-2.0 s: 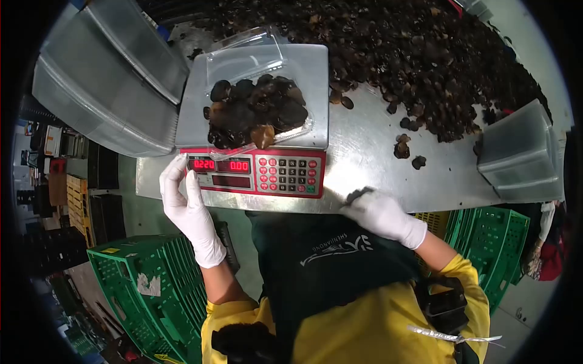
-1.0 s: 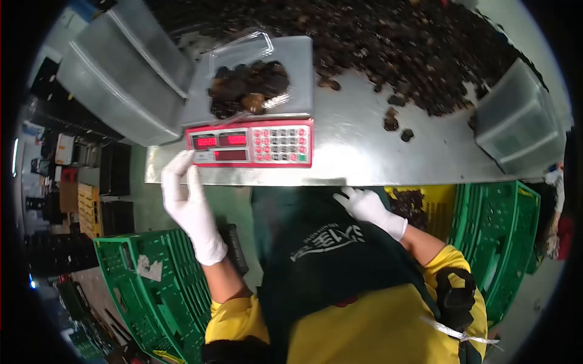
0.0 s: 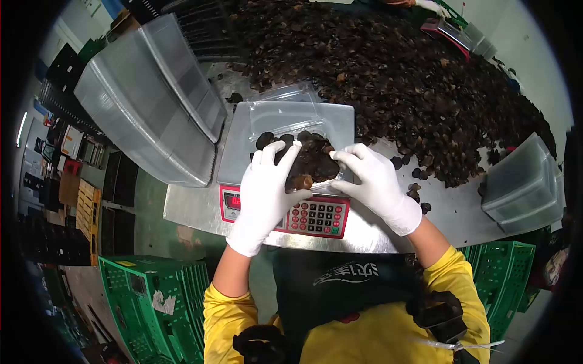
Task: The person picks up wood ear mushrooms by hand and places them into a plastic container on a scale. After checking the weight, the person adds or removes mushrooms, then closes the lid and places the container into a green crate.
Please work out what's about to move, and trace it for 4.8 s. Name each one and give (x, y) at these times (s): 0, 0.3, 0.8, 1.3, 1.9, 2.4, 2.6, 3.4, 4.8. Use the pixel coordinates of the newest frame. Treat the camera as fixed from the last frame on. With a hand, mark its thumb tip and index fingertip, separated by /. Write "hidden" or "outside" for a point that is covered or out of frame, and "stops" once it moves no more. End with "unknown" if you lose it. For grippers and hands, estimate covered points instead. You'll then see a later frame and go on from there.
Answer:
clear plastic clamshell container: (296, 159) (300, 156) (307, 157) (290, 152) (290, 152) (293, 155) (288, 158) (289, 159) (273, 170)
light brown wood ear mushroom: (303, 182) (305, 175) (331, 170) (363, 164) hidden hidden hidden hidden hidden
left hand: (302, 192)/(298, 145) (296, 176)/(301, 147) (298, 163)/(303, 145) (356, 163)/(360, 152) (325, 175)/(315, 145) (273, 170)/(268, 145) (246, 134)/(231, 119) (265, 188)/(266, 178) (250, 209)/(238, 188)
right hand: (339, 181)/(337, 158) (337, 170)/(335, 151) (351, 166)/(350, 154) (401, 180)/(401, 172) (392, 192)/(394, 177) (324, 202)/(324, 169) (325, 203)/(320, 171) (348, 167)/(338, 164) (333, 187)/(329, 173)

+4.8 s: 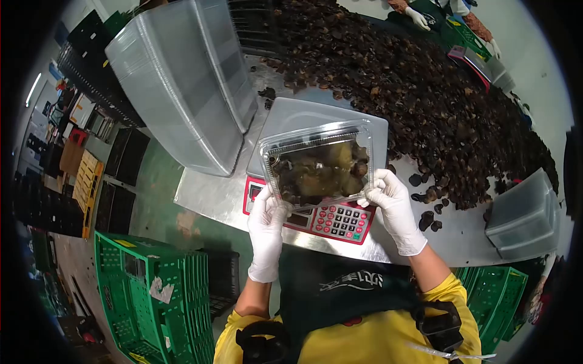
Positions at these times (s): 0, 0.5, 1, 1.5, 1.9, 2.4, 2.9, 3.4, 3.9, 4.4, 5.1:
clear plastic clamshell container: (319, 168) (159, 226) (139, 300) (156, 283) (159, 277) (160, 276) (152, 265) hidden hidden hidden hidden
left hand: (284, 205)/(274, 182) (158, 268)/(144, 252) (140, 323)/(141, 321) (169, 301)/(173, 304) (169, 290)/(178, 294) (177, 298)/(179, 300) (164, 272)/(166, 272) (82, 148)/(80, 136) (133, 21)/(131, 23) (134, 21)/(132, 23) (131, 18)/(133, 11)
right hand: (369, 193)/(367, 179) (280, 226)/(272, 181) (352, 200)/(347, 195) (322, 222)/(321, 212) (360, 226)/(355, 219) (373, 222)/(368, 215) (405, 227)/(400, 225) (426, 237)/(424, 233) (442, 253)/(444, 249) (434, 225)/(434, 221) (399, 126)/(395, 121)

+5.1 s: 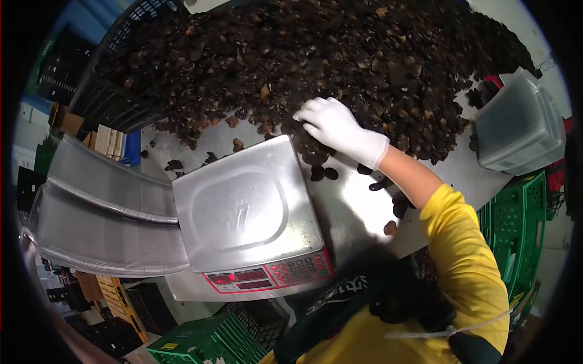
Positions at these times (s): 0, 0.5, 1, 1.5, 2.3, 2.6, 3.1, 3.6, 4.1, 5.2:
clear plastic clamshell container: (35, 217) (34, 211) (34, 211) (31, 208) hidden (165, 248) (232, 237) (232, 245) stops
right hand: (307, 124)/(300, 120) (255, 120)/(251, 118) (452, 260)/(448, 248) (282, 116)/(269, 113) (290, 131)/(275, 117) (354, 125)/(352, 116) (348, 122)/(349, 116) (370, 206)/(367, 197) (314, 112)/(321, 109) (403, 212)/(404, 197)

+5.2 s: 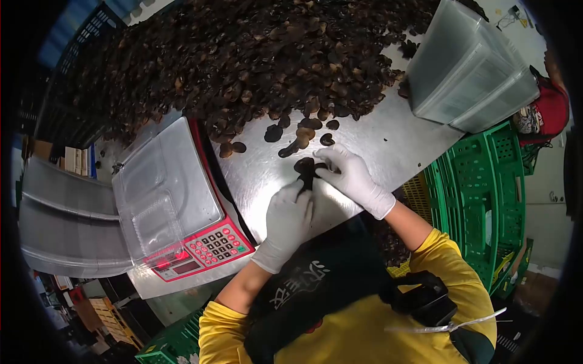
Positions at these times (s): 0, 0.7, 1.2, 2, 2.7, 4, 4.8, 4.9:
handful of dark wood ear mushrooms: (306, 173) (320, 168) stops
left hand: (308, 204)/(308, 191) (280, 158)/(279, 144) (303, 146)/(298, 140) (321, 133)/(313, 123) (301, 146)/(303, 138) (341, 115)/(333, 113) (277, 172)/(277, 156) (286, 181)/(284, 163)
right hand: (322, 174)/(319, 158) (312, 138)/(309, 126) (334, 113)/(338, 111) (369, 145)/(366, 145) (357, 153)/(356, 147) (361, 113)/(363, 110) (344, 155)/(341, 148) (352, 164)/(353, 165)

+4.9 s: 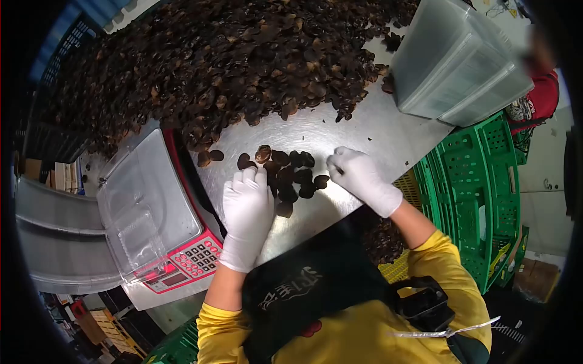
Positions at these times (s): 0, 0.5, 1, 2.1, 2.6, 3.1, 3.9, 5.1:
handful of dark wood ear mushrooms: (288, 178) (270, 178) (297, 176) (284, 178) (284, 178) (284, 178) (295, 177) (293, 172)
left hand: (265, 190)/(261, 171) (320, 191)/(319, 171) (298, 165)/(278, 140) (251, 150)/(248, 138) (239, 126)/(231, 120) (250, 141)/(244, 129) (293, 152)/(286, 151) (269, 138)/(271, 129)
right hand: (334, 167)/(335, 167) (308, 145)/(294, 139) (309, 116)/(300, 103) (303, 117)/(299, 113) (311, 134)/(311, 126) (313, 110)/(311, 104) (306, 117)/(308, 114) (345, 117)/(346, 113)

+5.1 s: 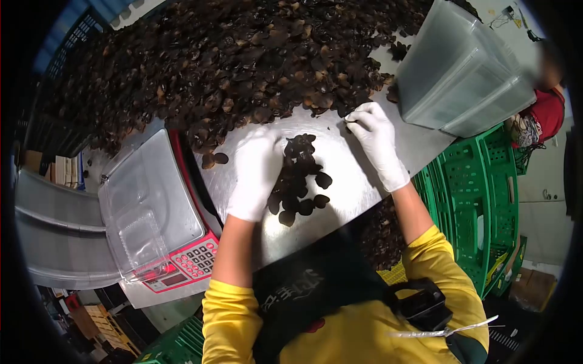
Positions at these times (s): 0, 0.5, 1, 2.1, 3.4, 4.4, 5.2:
handful of dark wood ear mushrooms: (297, 177) (297, 179) (290, 177) (188, 216) (134, 248) stops
left hand: (275, 144)/(277, 135) (278, 185)/(280, 161) (286, 211)/(240, 155) (194, 224)/(162, 194) (318, 208)/(321, 197) (131, 241)/(118, 235) (285, 225)/(259, 194)
right hand: (350, 125)/(351, 122) (313, 178)/(312, 143) (319, 201)/(304, 132) (192, 225)/(163, 189) (308, 154)/(304, 146) (196, 151)/(187, 126) (194, 147)/(178, 121)

